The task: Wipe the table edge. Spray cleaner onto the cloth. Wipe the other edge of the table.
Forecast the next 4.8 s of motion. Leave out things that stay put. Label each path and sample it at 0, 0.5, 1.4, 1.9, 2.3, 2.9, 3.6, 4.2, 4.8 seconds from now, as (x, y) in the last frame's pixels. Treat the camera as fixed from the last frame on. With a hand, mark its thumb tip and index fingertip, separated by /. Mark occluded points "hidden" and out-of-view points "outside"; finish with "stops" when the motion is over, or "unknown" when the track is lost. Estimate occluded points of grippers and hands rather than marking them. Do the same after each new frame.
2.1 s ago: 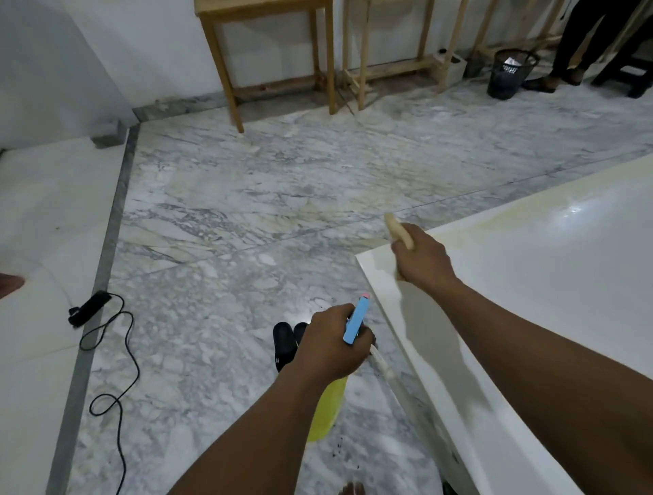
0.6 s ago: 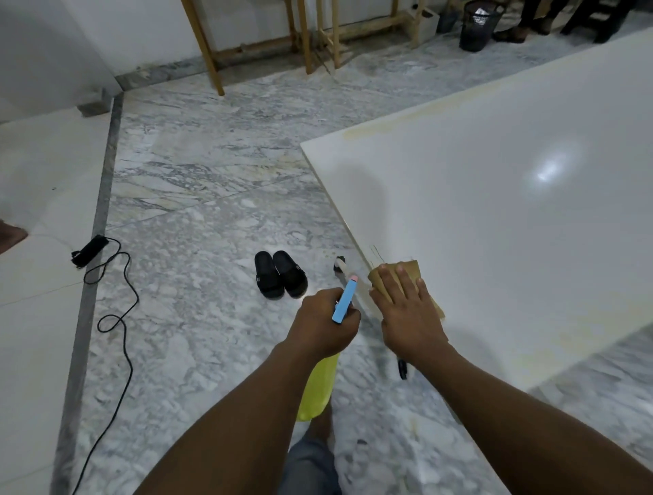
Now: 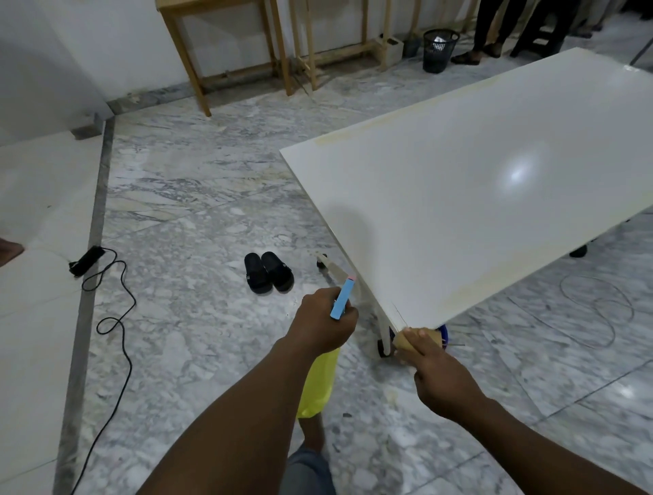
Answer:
yellow spray bottle with blue trigger head: (323, 364) (292, 282) (341, 296) (437, 377) (575, 413) (627, 385) (610, 355) outside outside
tan cleaning cloth: (416, 339) (388, 251) (366, 213) (412, 257) (503, 285) (425, 289) (422, 308) (499, 266) (582, 225)
left hand: (348, 308)/(341, 316) (318, 236)/(310, 243) (346, 248)/(340, 254) (417, 312)/(410, 322) (527, 350)/(540, 365) (549, 350)/(568, 359) (541, 328)/(546, 335) (594, 296)/(599, 305) outside
right hand: (420, 371)/(395, 348) (415, 219)/(383, 234) (363, 192)/(354, 212) (421, 235)/(390, 257) (504, 259)/(482, 288) (446, 296)/(413, 294) (448, 323)/(409, 321) (524, 280)/(492, 281) (607, 237)/(575, 236)

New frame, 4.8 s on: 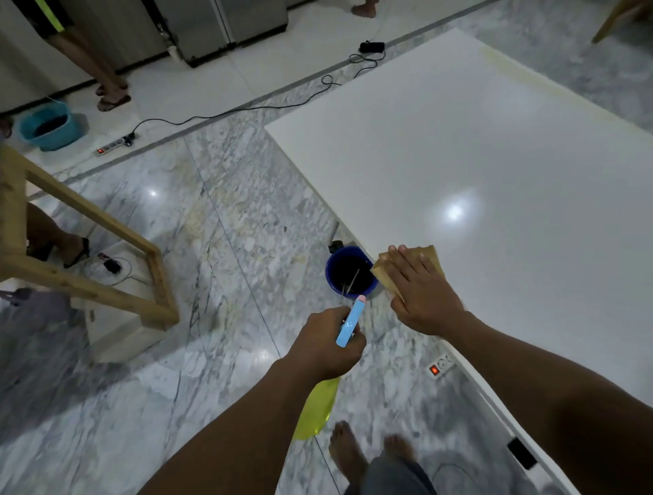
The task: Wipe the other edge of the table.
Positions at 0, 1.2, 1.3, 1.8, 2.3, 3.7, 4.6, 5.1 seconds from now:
yellow spray bottle with blue trigger head: (322, 391) outside outside outside outside (261, 262) (239, 210) (236, 222)
tan cleaning cloth: (406, 267) outside outside outside outside (352, 187) (272, 133) (284, 133)
left hand: (360, 332)/(350, 337) outside outside outside outside (282, 211)/(276, 220) (251, 174)/(247, 178) (250, 185)/(248, 188)
right hand: (396, 296)/(389, 260) outside outside outside outside (334, 163)/(338, 178) (265, 126)/(270, 122) (279, 155)/(270, 141)

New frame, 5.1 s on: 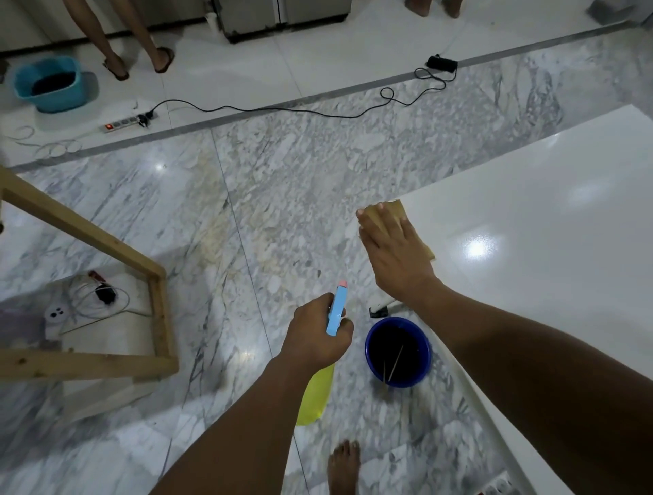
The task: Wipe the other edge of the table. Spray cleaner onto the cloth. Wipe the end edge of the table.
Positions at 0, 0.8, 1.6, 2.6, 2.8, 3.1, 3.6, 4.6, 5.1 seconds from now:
yellow spray bottle with blue trigger head: (319, 381) outside outside hidden hidden hidden hidden hidden hidden
tan cleaning cloth: (393, 225) (465, 339) outside hidden hidden hidden hidden outside outside
left hand: (345, 316)/(338, 317) (401, 428)/(389, 427) outside unknown
right hand: (380, 256)/(367, 228) (444, 390)/(436, 343) outside unknown

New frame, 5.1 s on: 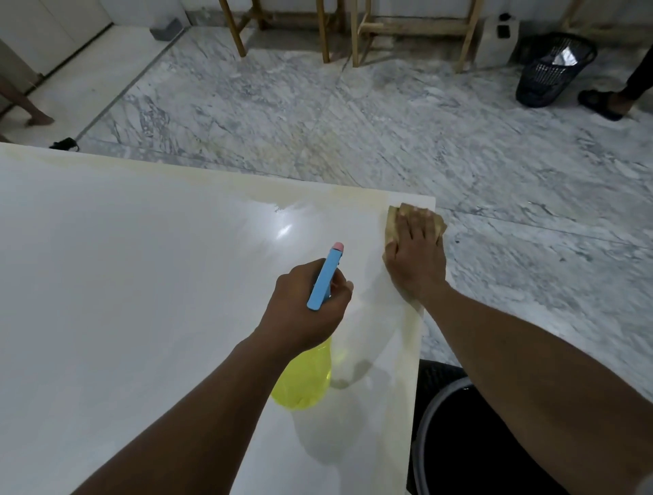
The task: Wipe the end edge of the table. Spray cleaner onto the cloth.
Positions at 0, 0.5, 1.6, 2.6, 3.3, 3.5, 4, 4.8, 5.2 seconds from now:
yellow spray bottle with blue trigger head: (306, 359) outside outside (326, 374) outside outside outside outside outside
tan cleaning cloth: (413, 225) (394, 371) outside (398, 235) (386, 354) (370, 466) outside outside outside
left hand: (346, 279)/(337, 289) (316, 461)/(303, 468) outside (372, 295)/(361, 305) (348, 461)/(338, 463) outside outside outside outside
right hand: (396, 242)/(405, 215) (367, 397)/(384, 356) outside (408, 211)/(412, 197) (362, 374)/(397, 337) (356, 494)/(381, 442) outside outside (268, 493)/outside

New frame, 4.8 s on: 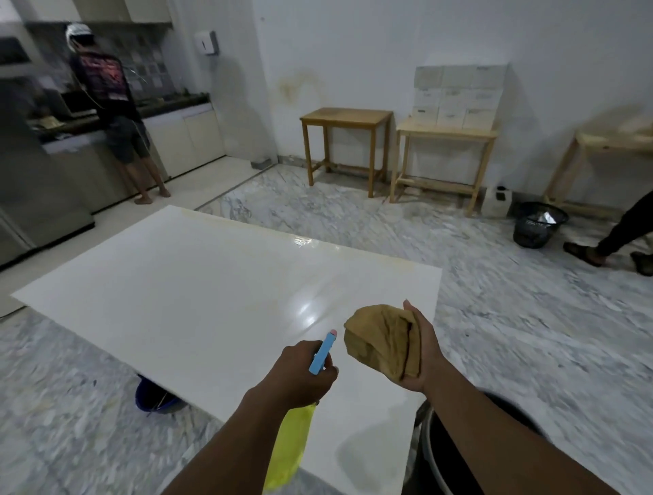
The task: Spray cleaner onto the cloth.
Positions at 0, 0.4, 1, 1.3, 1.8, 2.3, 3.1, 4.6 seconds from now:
yellow spray bottle with blue trigger head: (295, 423) (298, 413) outside outside (525, 460) (628, 373) (518, 258) (317, 198)
tan cleaning cloth: (383, 340) (361, 326) (388, 379) (445, 411) (638, 366) outside (563, 206) (313, 163)
left hand: (334, 364)/(327, 365) (330, 356)/(322, 358) (364, 435)/(355, 450) (413, 471)/(407, 492) (553, 388)/(542, 390) (641, 322)/(635, 326) (518, 228)/(514, 230) (307, 181)/(304, 187)
right hand: (403, 304)/(367, 319) (383, 285)/(344, 310) (421, 320)/(365, 357) (481, 343)/(416, 384) outside/(602, 337) outside (566, 179)/(546, 198) (301, 143)/(302, 166)

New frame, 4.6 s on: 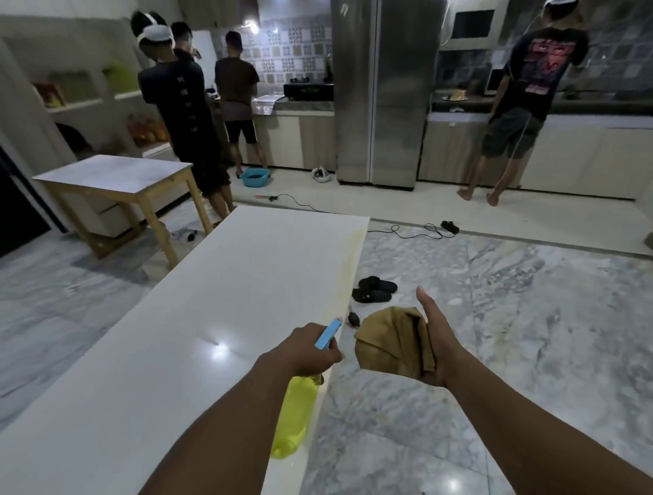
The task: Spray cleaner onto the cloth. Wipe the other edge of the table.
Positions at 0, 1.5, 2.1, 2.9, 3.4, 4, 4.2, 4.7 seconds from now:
yellow spray bottle with blue trigger head: (299, 393) (337, 241) (336, 252) (330, 389) (283, 470) outside outside hidden
tan cleaning cloth: (395, 342) (353, 208) (353, 228) (329, 300) (318, 337) (288, 428) outside outside
left hand: (338, 352)/(330, 353) (345, 222)/(338, 227) (339, 236)/(333, 240) (325, 346)/(320, 349) (284, 402)/(279, 407) outside outside outside
right hand: (416, 290)/(377, 324) (356, 213)/(352, 213) (346, 234)/(343, 227) (322, 314)/(315, 300) (312, 354)/(303, 336) (279, 457)/(271, 423) outside outside

